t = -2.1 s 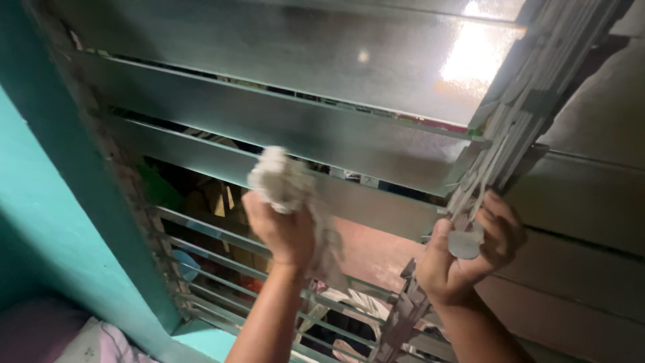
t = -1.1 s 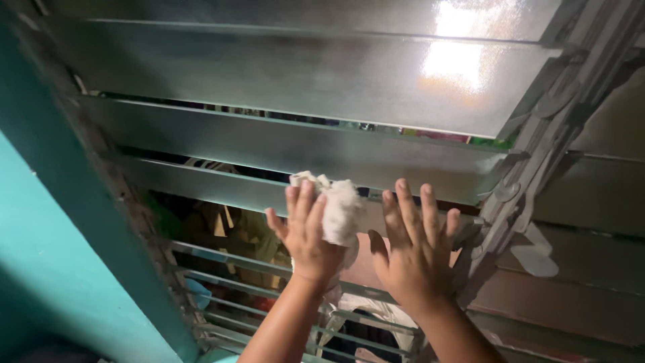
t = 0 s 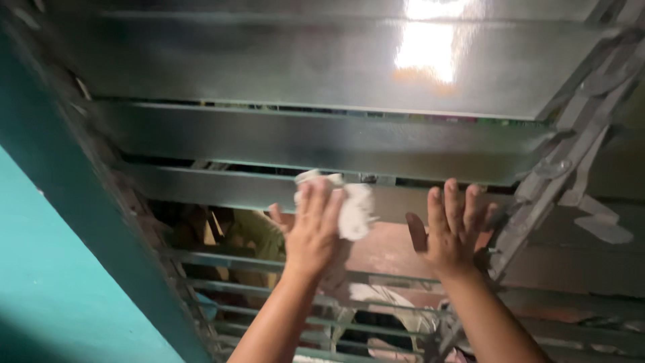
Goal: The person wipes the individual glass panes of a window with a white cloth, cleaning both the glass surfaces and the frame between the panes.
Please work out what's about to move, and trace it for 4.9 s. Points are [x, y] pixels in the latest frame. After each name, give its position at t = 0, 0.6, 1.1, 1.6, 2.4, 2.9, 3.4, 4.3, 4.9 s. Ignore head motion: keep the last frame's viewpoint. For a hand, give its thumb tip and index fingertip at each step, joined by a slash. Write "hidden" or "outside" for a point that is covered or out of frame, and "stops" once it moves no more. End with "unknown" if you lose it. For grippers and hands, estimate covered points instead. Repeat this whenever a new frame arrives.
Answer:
white cloth: [343, 210] [274, 200] [272, 200] [271, 208] [146, 172] [158, 180] [174, 171] [187, 146] [124, 137]
left hand: [336, 218]/[344, 191] [297, 207]/[263, 176] [284, 206]/[260, 176] [269, 211]/[248, 184] [158, 171]/[142, 172] [172, 183]/[160, 186] [199, 179]/[170, 165] [197, 154]/[168, 137] [141, 143]/[112, 131]

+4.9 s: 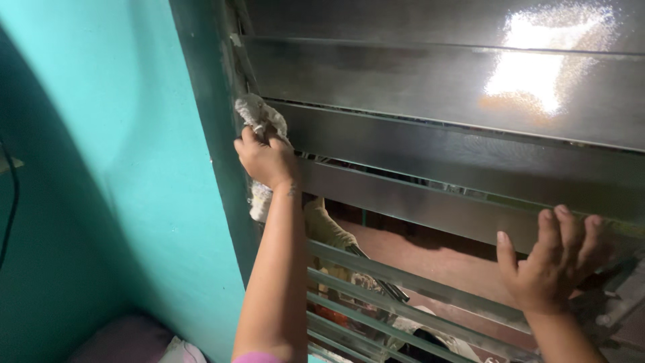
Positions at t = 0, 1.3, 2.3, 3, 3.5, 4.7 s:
white cloth: [262, 126] [467, 157] [466, 168] [477, 170] [578, 195] [445, 148]
left hand: [272, 133]/[255, 120] [455, 166]/[452, 148] [399, 150]/[393, 119] [397, 153]/[391, 119] [397, 149]/[391, 115] [436, 214]/[433, 163]
right hand: [504, 239]/[544, 213] [450, 214]/[462, 184] [452, 180]/[460, 155] [457, 184]/[461, 163] [559, 196]/[577, 173] [445, 196]/[449, 155]

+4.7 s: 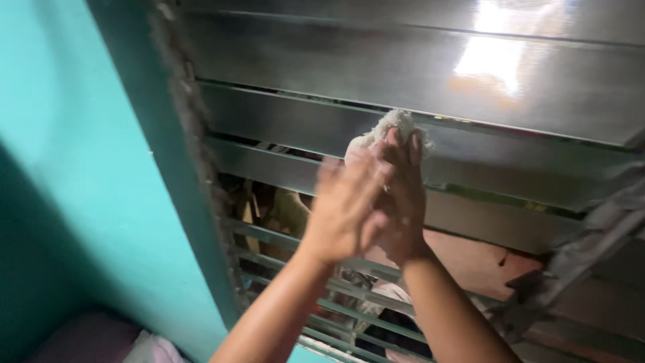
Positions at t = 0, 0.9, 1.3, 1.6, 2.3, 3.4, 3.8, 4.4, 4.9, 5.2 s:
white cloth: [383, 139] [234, 154] [343, 160] [265, 153] [326, 86] [371, 82] [536, 118] [362, 99] [478, 117] [500, 96]
left hand: [377, 206]/[371, 155] [213, 134]/[204, 122] [358, 182]/[350, 157] [251, 142]/[249, 134] [349, 99]/[323, 60] [402, 86]/[387, 58] [592, 143]/[588, 140] [380, 97]/[377, 78] [495, 129]/[509, 99] [507, 101]/[521, 76]
right hand: [385, 188]/[387, 146] [517, 241]/[526, 227] [499, 232]/[513, 214] [496, 234]/[511, 215] [491, 241]/[509, 211] [495, 249]/[517, 214] [496, 253]/[517, 216] [491, 250]/[516, 215] [490, 250]/[515, 215] [489, 255]/[509, 217]

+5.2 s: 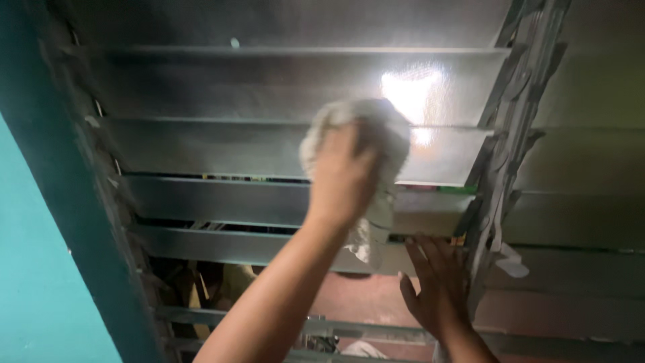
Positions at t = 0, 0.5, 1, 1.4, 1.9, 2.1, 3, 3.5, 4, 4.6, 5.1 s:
white cloth: [365, 151] [362, 113] [416, 123] [464, 121] [351, 114] [333, 116] [304, 98] [241, 97] [148, 84] [231, 94] [229, 103]
left hand: [370, 154]/[374, 136] [375, 96]/[379, 74] [426, 103]/[434, 76] [483, 93]/[487, 81] [360, 92]/[359, 79] [335, 95]/[332, 82] [358, 110]/[343, 53] [267, 84]/[209, 48] [142, 68]/[93, 53] [252, 80]/[207, 41] [255, 84]/[203, 53]
right hand: [403, 276]/[409, 240] [402, 275]/[409, 241] [401, 272]/[408, 241] [400, 272]/[407, 237] [398, 273]/[406, 238] [398, 273]/[408, 239] [386, 73]/[406, 34] [373, 72]/[408, 26] [374, 76]/[408, 30] [376, 72]/[411, 26] [370, 76]/[403, 34]

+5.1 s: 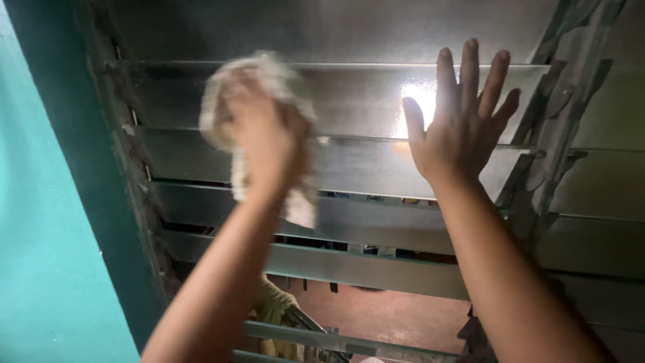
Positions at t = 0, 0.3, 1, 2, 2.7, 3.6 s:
white cloth: [264, 121] [318, 111] [235, 58] [279, 50] [331, 39] [348, 51]
left hand: [291, 104]/[243, 72] [342, 97]/[317, 45] [256, 18]/outside [316, 33]/outside [375, 31]/outside [349, 86]/[399, 33]
right hand: [408, 101]/[446, 59] [412, 103]/[451, 59] [408, 108]/[445, 61] [409, 105]/[446, 61] [433, 102]/[472, 73] [461, 117]/[483, 96]

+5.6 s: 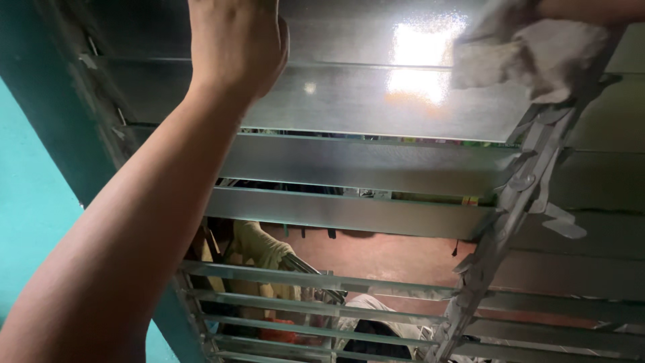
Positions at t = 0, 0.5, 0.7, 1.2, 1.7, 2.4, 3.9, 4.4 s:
white cloth: [524, 55] [399, 45] [426, 50] [515, 64] [400, 118] [501, 121] [432, 123] [474, 147]
right hand: [474, 10]/[472, 1] [411, 2]/[423, 6] unknown

